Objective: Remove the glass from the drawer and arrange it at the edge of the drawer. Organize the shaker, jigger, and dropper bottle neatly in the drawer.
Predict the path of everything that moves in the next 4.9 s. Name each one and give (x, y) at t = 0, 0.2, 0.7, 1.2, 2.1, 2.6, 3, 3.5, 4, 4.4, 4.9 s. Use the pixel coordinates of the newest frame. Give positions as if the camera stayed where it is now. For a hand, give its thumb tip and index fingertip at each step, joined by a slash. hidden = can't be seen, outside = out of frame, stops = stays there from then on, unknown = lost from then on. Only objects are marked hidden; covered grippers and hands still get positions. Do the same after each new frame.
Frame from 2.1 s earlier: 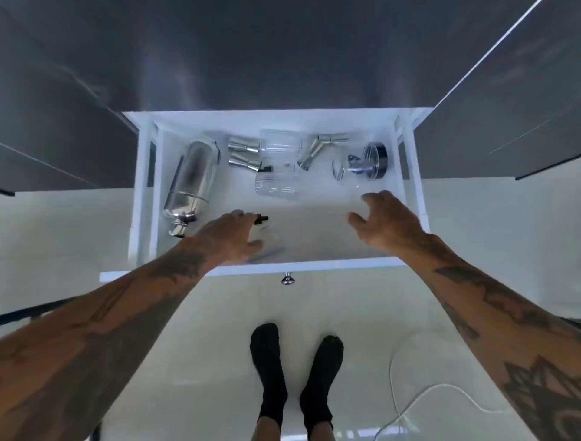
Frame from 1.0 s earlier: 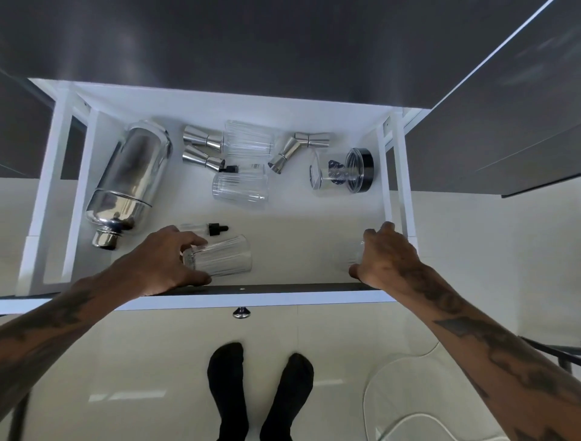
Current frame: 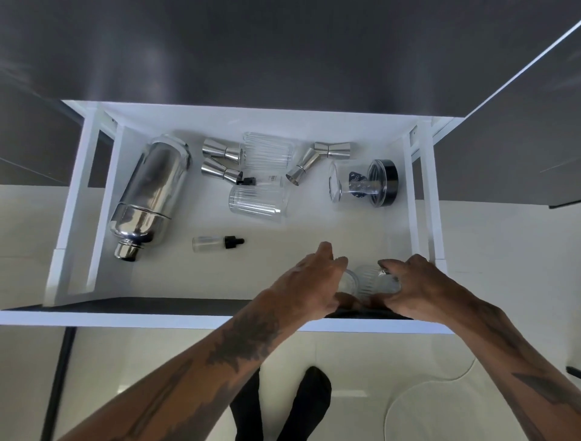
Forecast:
ribbed clear glass: (257, 201) (257, 201) (262, 208) (293, 228) (335, 237) stops
ribbed clear glass: (268, 152) (268, 152) (262, 151) (289, 163) (378, 240) stops
clear jar with black lid: (365, 182) (365, 182) (365, 182) (365, 182) (365, 182) (378, 181) (353, 163) (299, 183) (287, 275) stops
clear dropper bottle with black cap: (260, 181) (260, 181) (260, 181) (260, 181) (260, 181) (260, 181) (260, 181) (260, 181) (260, 181) (260, 181) (264, 198)
left hand: (353, 299)/(345, 266) (270, 196)/(264, 214) (245, 190)/(235, 201) (308, 237)/(291, 209) (348, 224)/(337, 202) (375, 210)/(372, 157) (358, 197)/(340, 146) (292, 183)/(289, 170) (282, 276)/(279, 250) (258, 200)/(258, 190) (267, 208)/(259, 188)
right hand: (370, 295)/(378, 255) (366, 261)/(381, 223) (283, 165)/(278, 138) (298, 184)/(303, 142) (360, 249)/(370, 217) (383, 214)/(398, 187) (367, 160)/(367, 169) (305, 184)/(315, 175) (288, 272)/(312, 248) (308, 209)/(313, 196) (343, 164)/(344, 146)

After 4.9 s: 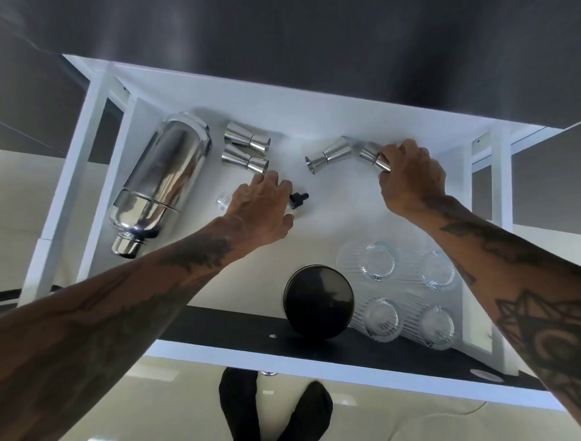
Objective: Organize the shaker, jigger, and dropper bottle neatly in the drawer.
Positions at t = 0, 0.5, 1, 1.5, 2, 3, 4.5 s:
steel cocktail shaker: (162, 182) (162, 182) (162, 182) (164, 171) (154, 223) (196, 285) (193, 279)
steel jigger: (245, 159) (245, 159) (245, 159) (245, 159) (245, 159) (245, 159) (256, 164)
steel jigger: (328, 155) (328, 155) (328, 155) (328, 155) (328, 155) (328, 155) (314, 160)
steel jigger: (374, 157) (380, 178) (373, 180) (377, 180) stops
clear dropper bottle with black cap: (292, 201) (295, 199) (302, 206) stops
left hand: (295, 213)/(287, 188) (298, 208)/(301, 194) (309, 217)/(303, 197) (182, 218)/(133, 166) (204, 247)/(123, 212) (171, 259)/(174, 246) (255, 164)/(258, 157)
right hand: (388, 171)/(391, 149) (388, 187)/(383, 168) (367, 188)/(377, 176) (315, 154)/(319, 131) (163, 300)/(195, 231) (300, 198)/(314, 156) (317, 156)/(314, 132)

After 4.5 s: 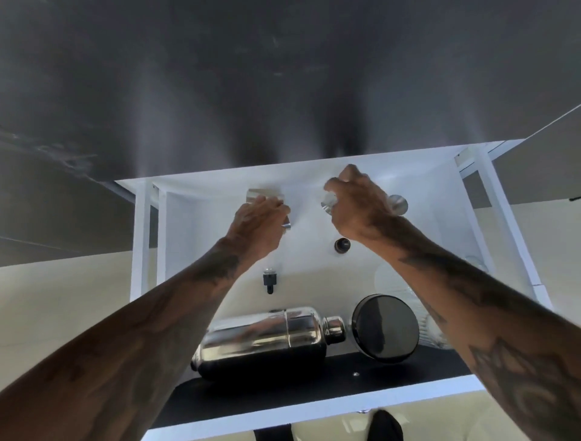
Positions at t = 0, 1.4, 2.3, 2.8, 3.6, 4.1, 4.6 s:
steel jigger: (264, 195) (264, 195) (264, 195) (264, 195) (221, 226) (222, 299) (228, 309)
steel jigger: (283, 221) (255, 293) (257, 303) (272, 306) stops
steel jigger: (330, 204) (271, 242) (293, 300) (295, 304) stops
steel jigger: (396, 205) (396, 205) (396, 205) (396, 205) (387, 210) (282, 243) (242, 296)
left hand: (284, 221)/(284, 215) (257, 300)/(263, 290) (279, 310)/(270, 277) (256, 271)/(254, 255) (223, 235)/(225, 203) (222, 314)/(229, 287) (230, 301)/(236, 298)
right hand: (339, 203)/(329, 184) (267, 245)/(264, 226) (283, 301)/(286, 278) (299, 276)/(298, 256) (385, 206)/(395, 183) (278, 234)/(261, 224) (241, 299)/(232, 282)

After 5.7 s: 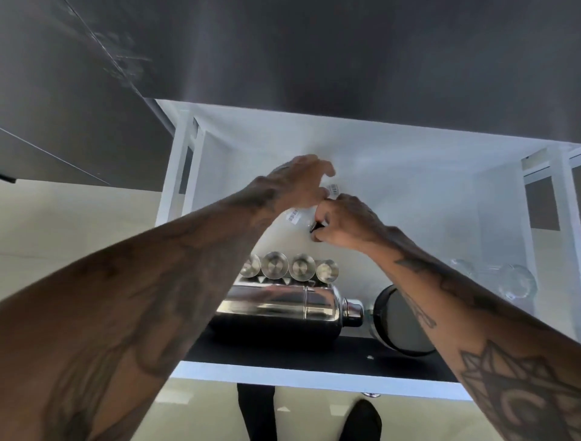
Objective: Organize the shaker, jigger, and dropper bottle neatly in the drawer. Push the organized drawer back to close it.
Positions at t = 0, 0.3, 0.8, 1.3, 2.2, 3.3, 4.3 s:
white drawer with dark front: (350, 255) (350, 255) (350, 255) (350, 255) (350, 255) (350, 255) (364, 228)
clear dropper bottle with black cap: (302, 219) (317, 220) (302, 232) (304, 235) (315, 251) (476, 304) (476, 304)
clear dropper bottle with black cap: (330, 191) (311, 186) (252, 221) (252, 220) (287, 249) (446, 306) (446, 306)
left hand: (329, 189)/(333, 169) (308, 194)/(327, 163) (263, 237)/(269, 212) (243, 237)/(260, 214) (281, 244)/(299, 239) (369, 415)/(344, 342) (350, 369)/(346, 305)
right hand: (313, 236)/(317, 218) (331, 227)/(331, 215) (309, 236)/(296, 227) (311, 244)/(298, 229) (332, 245)/(305, 242) (496, 423)/(512, 357) (492, 352)/(497, 295)

